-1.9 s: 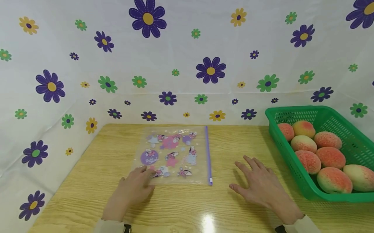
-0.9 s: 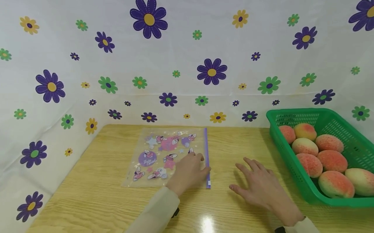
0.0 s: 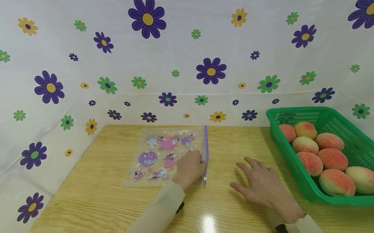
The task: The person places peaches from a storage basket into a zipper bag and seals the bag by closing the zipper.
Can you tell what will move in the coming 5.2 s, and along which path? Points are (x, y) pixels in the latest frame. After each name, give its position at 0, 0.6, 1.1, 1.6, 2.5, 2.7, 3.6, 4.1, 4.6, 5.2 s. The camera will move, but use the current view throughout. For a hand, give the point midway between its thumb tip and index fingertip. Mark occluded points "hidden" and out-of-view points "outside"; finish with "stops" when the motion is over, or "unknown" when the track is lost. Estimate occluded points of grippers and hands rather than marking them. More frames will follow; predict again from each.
clear zipper bag with cartoon print and purple zip: (168, 157) (174, 160) (182, 164) (186, 167) (187, 168) (188, 167) (190, 167) (194, 164) (193, 168) (198, 164)
left hand: (195, 161) (199, 158) (209, 164) (213, 167) (215, 168) (216, 168) (211, 162) (203, 158) (212, 156) (197, 146)
right hand: (225, 170) (225, 167) (225, 163) (224, 156) (219, 149) (219, 148) (223, 149) (229, 150) (221, 154) (227, 157)

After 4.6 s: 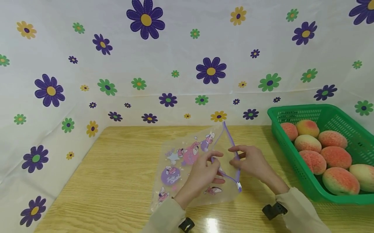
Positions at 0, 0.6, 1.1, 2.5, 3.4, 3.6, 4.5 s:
left hand: (213, 156) (198, 146) (199, 149) (201, 153) (198, 151) stops
right hand: (222, 154) (228, 157) (227, 155) (225, 153) (223, 155) (223, 155) (231, 151)

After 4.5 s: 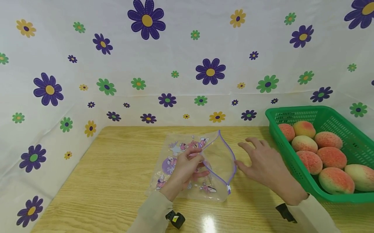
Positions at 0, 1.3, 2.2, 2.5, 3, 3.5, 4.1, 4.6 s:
right hand: (230, 151) (262, 138) (295, 129) (294, 126) (294, 120) stops

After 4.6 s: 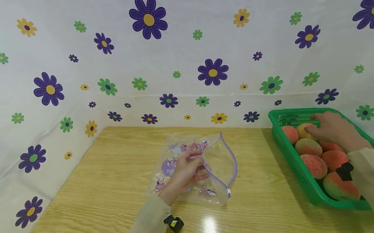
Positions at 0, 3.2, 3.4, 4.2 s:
right hand: (296, 122) (288, 128) unknown

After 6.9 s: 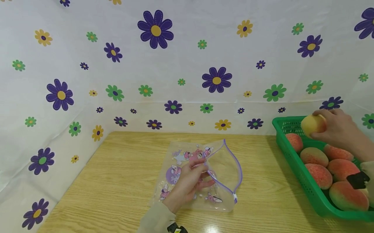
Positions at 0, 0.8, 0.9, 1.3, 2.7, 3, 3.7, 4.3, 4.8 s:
yellow peach with red blush: (314, 126) (305, 125) (304, 126) (301, 128) (278, 137) (274, 139) (263, 149) (250, 162) (242, 167)
right hand: (300, 126) (291, 125) (291, 125) (286, 128) (265, 139) (262, 141) (249, 151) (237, 163) (230, 167)

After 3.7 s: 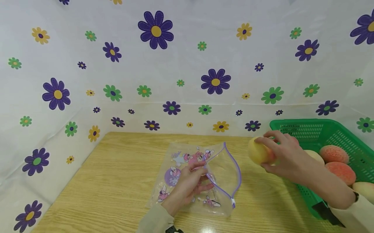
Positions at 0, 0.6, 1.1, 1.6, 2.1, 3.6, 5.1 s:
clear zipper bag with cartoon print and purple zip: (195, 178) (194, 178) (194, 178) (197, 176) (196, 174) (207, 173) (208, 174)
yellow peach with red blush: (261, 151) (249, 163) (241, 168) (232, 168) (229, 168) hidden hidden
left hand: (200, 163) (200, 163) (200, 163) (202, 158) (198, 151) (200, 146) (202, 149)
right hand: (248, 152) (236, 164) (229, 168) (220, 167) (219, 169) (236, 155) (287, 141)

